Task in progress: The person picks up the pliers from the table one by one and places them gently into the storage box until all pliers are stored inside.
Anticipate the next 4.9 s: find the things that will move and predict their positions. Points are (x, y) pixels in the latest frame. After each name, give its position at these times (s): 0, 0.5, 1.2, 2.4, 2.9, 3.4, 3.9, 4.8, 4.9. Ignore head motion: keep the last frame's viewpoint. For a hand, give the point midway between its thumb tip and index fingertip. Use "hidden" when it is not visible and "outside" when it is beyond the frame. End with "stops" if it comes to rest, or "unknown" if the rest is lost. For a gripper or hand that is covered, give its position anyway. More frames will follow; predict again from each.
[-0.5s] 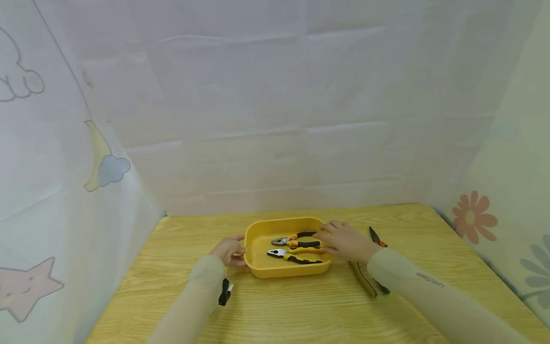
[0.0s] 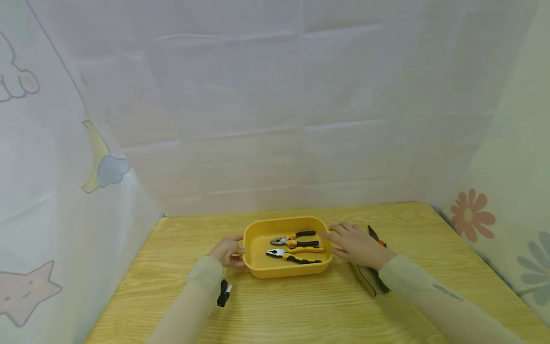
right hand: (332, 244) (342, 244) (356, 245) (375, 250) stops

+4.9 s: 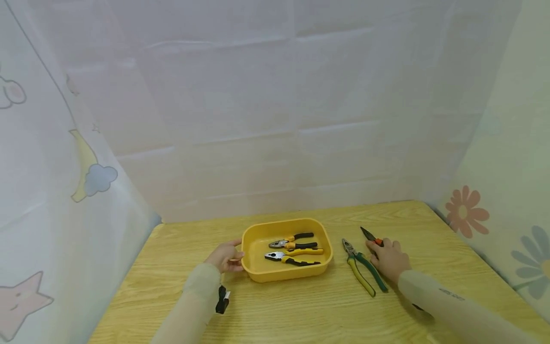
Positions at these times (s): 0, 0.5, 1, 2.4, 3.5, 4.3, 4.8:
red and black needle-nose pliers: (377, 242) (377, 237) (373, 230) (353, 225) (337, 227) (315, 230) (308, 232)
right hand: (375, 251) (376, 246) (373, 239) (355, 237) (340, 238) (322, 243) (317, 245)

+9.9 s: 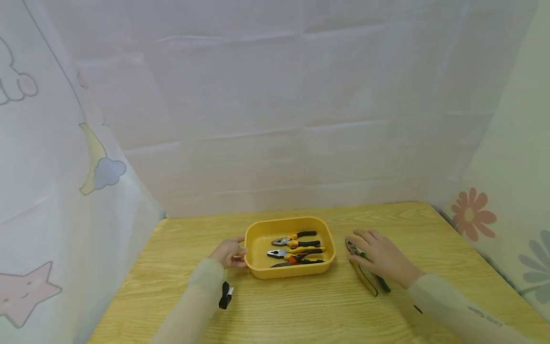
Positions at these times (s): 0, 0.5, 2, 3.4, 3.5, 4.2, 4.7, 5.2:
right hand: (353, 249) (359, 255) (364, 266) stops

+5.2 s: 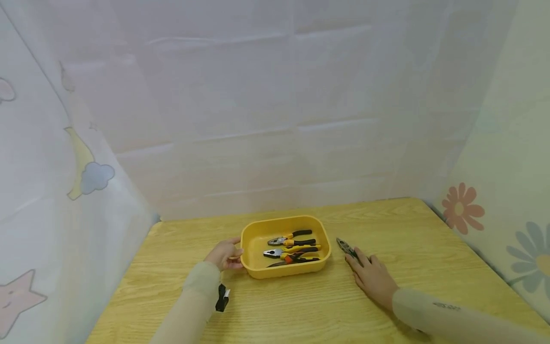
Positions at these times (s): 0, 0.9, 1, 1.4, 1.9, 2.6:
green and yellow pliers: (357, 258) (358, 251) (359, 249) (356, 239) (346, 233) (324, 230)
right hand: (357, 266) (360, 261) (360, 258) (361, 248) (353, 244) (332, 241)

